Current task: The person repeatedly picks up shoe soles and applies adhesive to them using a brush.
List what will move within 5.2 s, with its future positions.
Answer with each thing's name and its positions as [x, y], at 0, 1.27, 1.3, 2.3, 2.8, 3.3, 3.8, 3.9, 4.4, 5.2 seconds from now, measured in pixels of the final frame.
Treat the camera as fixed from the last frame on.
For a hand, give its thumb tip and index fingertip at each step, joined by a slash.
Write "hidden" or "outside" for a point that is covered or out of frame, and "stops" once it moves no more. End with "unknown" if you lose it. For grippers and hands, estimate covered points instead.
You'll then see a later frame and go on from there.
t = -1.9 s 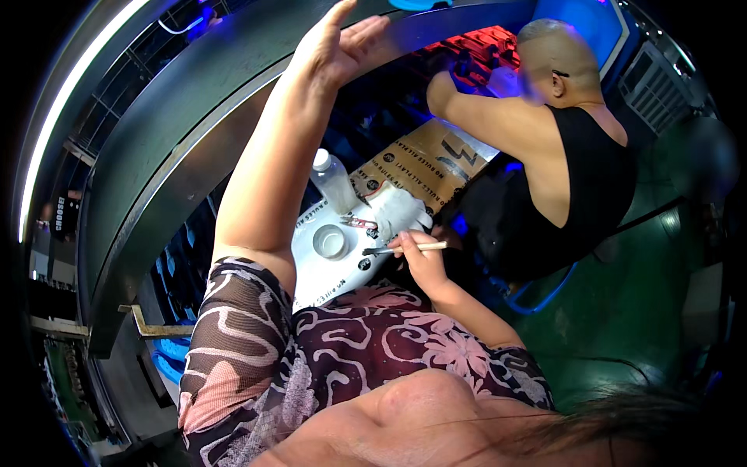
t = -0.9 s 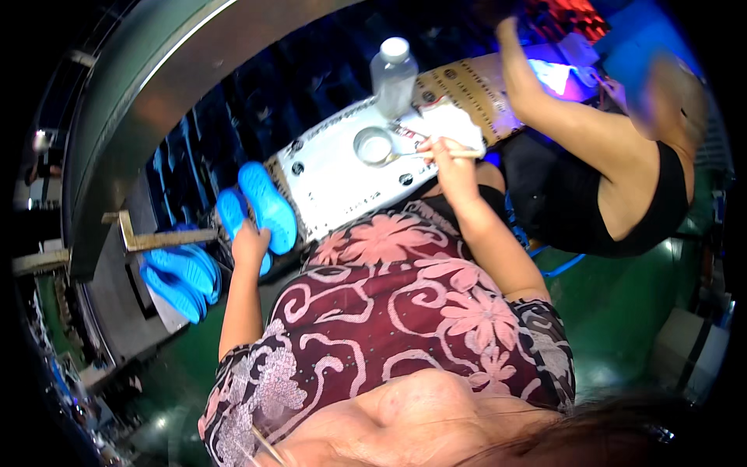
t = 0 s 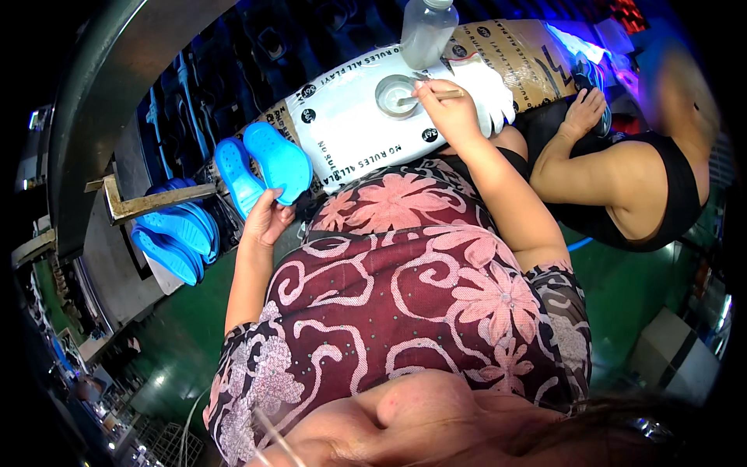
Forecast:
wooden-handled glue brush: [432, 96] [402, 147] [400, 147] [396, 153] [397, 151] [467, 122] [455, 121] [455, 119] [474, 130] [450, 130]
stack of blue shoe soles: [278, 161] [242, 122] [243, 122] [264, 122] [277, 120] [248, 119] [286, 150] [284, 147] [436, 92] hidden
left hand: [279, 191]/[284, 189] [314, 149]/[298, 127] [316, 150]/[299, 127] [325, 149]/[308, 128] [326, 148]/[310, 130] [296, 148]/[277, 121] [301, 155]/[307, 153] [299, 152]/[306, 150] [341, 176]/[368, 99] [272, 71]/[279, 68]
right hand: [420, 88]/[418, 94] [386, 132]/[389, 142] [383, 133]/[387, 143] [378, 143]/[381, 150] [374, 143]/[384, 145] [469, 102]/[449, 106] [464, 100]/[445, 108] [464, 99]/[444, 108] [459, 110]/[442, 121] [453, 114]/[435, 125]

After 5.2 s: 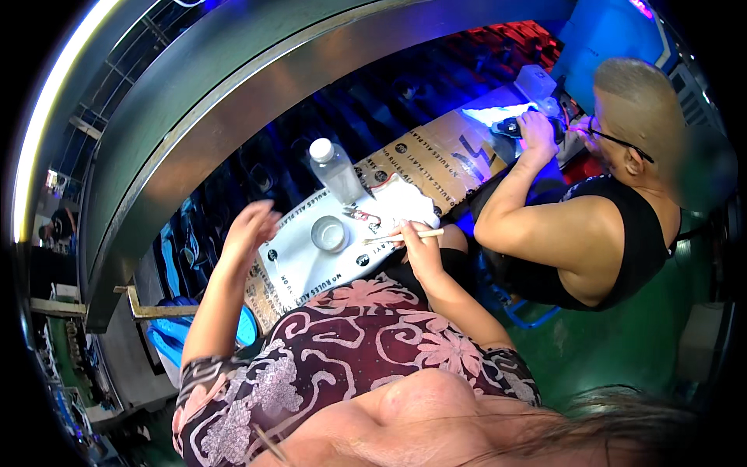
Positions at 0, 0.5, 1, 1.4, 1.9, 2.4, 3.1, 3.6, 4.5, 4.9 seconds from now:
wooden-handled glue brush: [404, 236] [382, 236] [372, 243] [357, 246] [343, 269] [342, 268] [340, 273] [341, 272] [400, 247] [396, 246]
stack of blue shoe soles: [244, 326] [244, 326] [221, 305] [226, 264] [246, 244] [250, 247] [252, 251] [251, 255] [409, 9] outside
left hand: [266, 208]/[270, 204] [246, 331]/[229, 330] [234, 322]/[239, 323] [268, 285]/[263, 273] [292, 276]/[284, 265] [294, 280]/[285, 270] [295, 278]/[286, 266] [294, 276]/[285, 264] [373, 28]/[384, 29] [325, 173]/[346, 147]
right hand: [403, 222]/[393, 234] [382, 220]/[376, 233] [372, 225]/[366, 239] [351, 229]/[345, 243] [329, 262]/[333, 269] [326, 261]/[334, 268] [324, 269]/[334, 273] [327, 265]/[336, 270] [400, 230]/[388, 244] [405, 228]/[386, 243]

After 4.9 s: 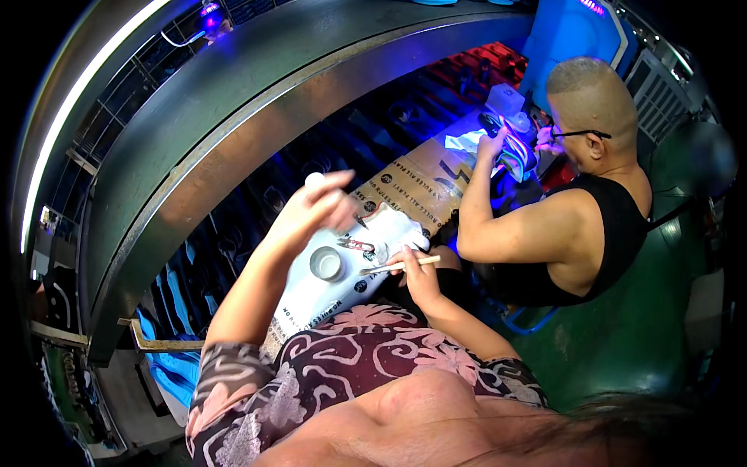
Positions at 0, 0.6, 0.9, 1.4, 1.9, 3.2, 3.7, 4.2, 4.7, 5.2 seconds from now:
wooden-handled glue brush: [400, 265] [254, 313] [244, 341] [226, 358] hidden hidden hidden [383, 268] [362, 284] [330, 315]
stack of blue shoe soles: [197, 370] [197, 370] [197, 370] [197, 370] [205, 364] [252, 323] [253, 323] [251, 338] [243, 305] [246, 284]
stack of blue shoe soles: [185, 394] [185, 394] [185, 394] [180, 387] [195, 398] [229, 341] [220, 350] stops
left hand: [337, 201]/[351, 178] [169, 403]/[165, 412] [187, 406]/[194, 399] [177, 383]/[184, 388] [203, 399]/[206, 391] [223, 350]/[221, 345] [251, 348]/[241, 343] [252, 356]/[254, 348] [275, 337]/[257, 317] [277, 320]/[255, 300]
right hand: [407, 248]/[390, 264] [250, 319]/[243, 320] [250, 343]/[231, 341] [226, 377]/[219, 349] [215, 371]/[229, 365] [273, 341]/[273, 315] [280, 291]/[271, 289] [405, 244]/[378, 264] [363, 270]/[354, 280] [318, 316]/[321, 314]

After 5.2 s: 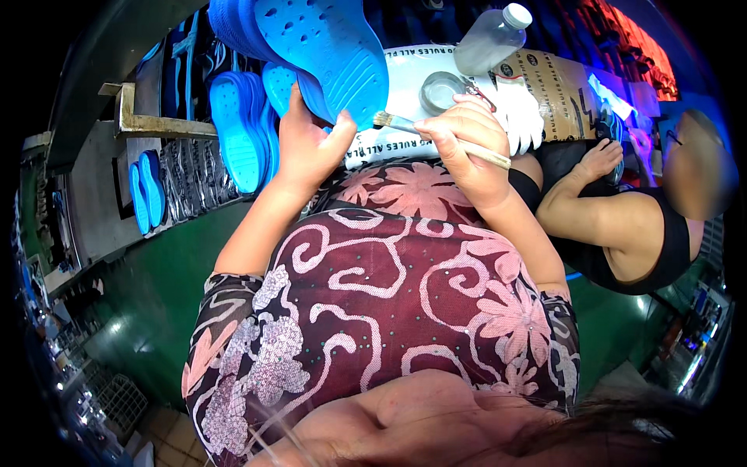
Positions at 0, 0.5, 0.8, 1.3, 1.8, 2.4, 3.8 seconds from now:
wooden-handled glue brush: [444, 138] [445, 145] [453, 141] [451, 148] [451, 148] [470, 144] [501, 151]
stack of blue shoe soles: [317, 53] [315, 60] [317, 64] [316, 72] [299, 78] [326, 67] hidden
left hand: [347, 111]/[325, 75] [346, 119]/[323, 82] [347, 122]/[325, 84] [350, 126]/[334, 91] [348, 125]/[334, 93] [350, 116]/[331, 81] [363, 29]/[369, 14]
right hand: [430, 131]/[427, 130] [437, 131]/[434, 133] [444, 130]/[442, 131] [439, 137]/[438, 138] [442, 138]/[439, 140] [466, 124]/[456, 133] [513, 138]/[490, 138]

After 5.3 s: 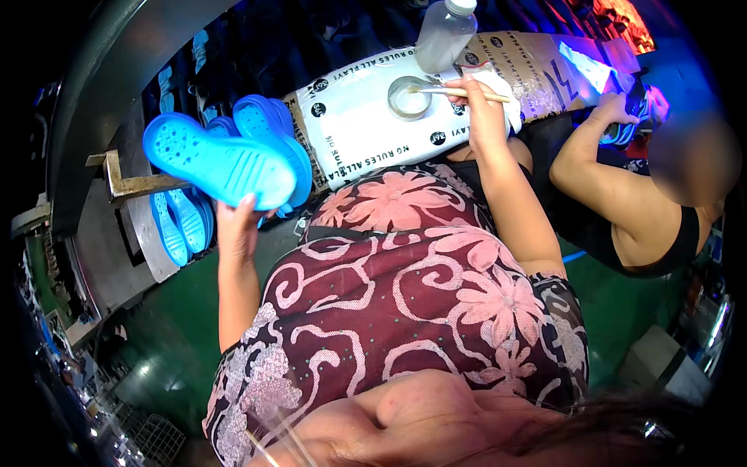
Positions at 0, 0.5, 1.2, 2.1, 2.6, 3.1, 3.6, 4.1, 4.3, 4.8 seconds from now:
wooden-handled glue brush: [458, 92] [424, 135] [409, 146] [407, 152] [407, 149] [444, 141] [479, 136] [473, 138] [465, 131] [420, 126]
stack of blue shoe soles: [219, 161] [265, 87] [285, 98] [299, 104] [329, 98] [312, 95] [397, 48] hidden hidden hidden
left hand: [250, 191]/[242, 171] [313, 138]/[289, 110] [320, 145]/[300, 120] [325, 148]/[306, 124] [330, 153]/[307, 111] [324, 145]/[304, 112] [330, 119]/[369, 57] unknown
right hand: [456, 77]/[442, 85] [424, 119]/[413, 126] [398, 133]/[400, 136] [391, 143]/[399, 144] [391, 141]/[399, 144] [429, 127]/[431, 133] [469, 117]/[456, 127] [478, 121]/[460, 128] [469, 117]/[451, 125] [412, 109]/[399, 122]

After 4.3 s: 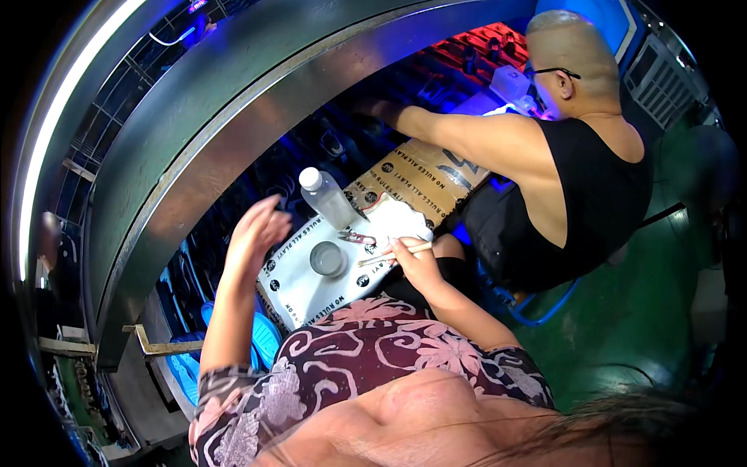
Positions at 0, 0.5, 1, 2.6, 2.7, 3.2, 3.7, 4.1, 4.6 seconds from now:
wooden-handled glue brush: [394, 253] [363, 264] [367, 263] hidden [336, 289] [337, 293] [336, 291] [346, 284] [386, 265]
stack of blue shoe soles: [264, 339] [264, 339] [233, 319] [226, 290] [224, 291] [228, 291] [231, 295] [220, 291] [298, 201]
left hand: [266, 211]/[275, 201] [257, 341]/[249, 338] [261, 336]/[251, 334] [285, 303]/[264, 288] [284, 303]/[263, 288] [288, 304]/[266, 289] [288, 304]/[274, 289] [278, 298]/[266, 284] [293, 247]/[313, 197]
right hand: [392, 242]/[384, 253] [353, 255]/[349, 267] [363, 248]/[361, 261] unknown

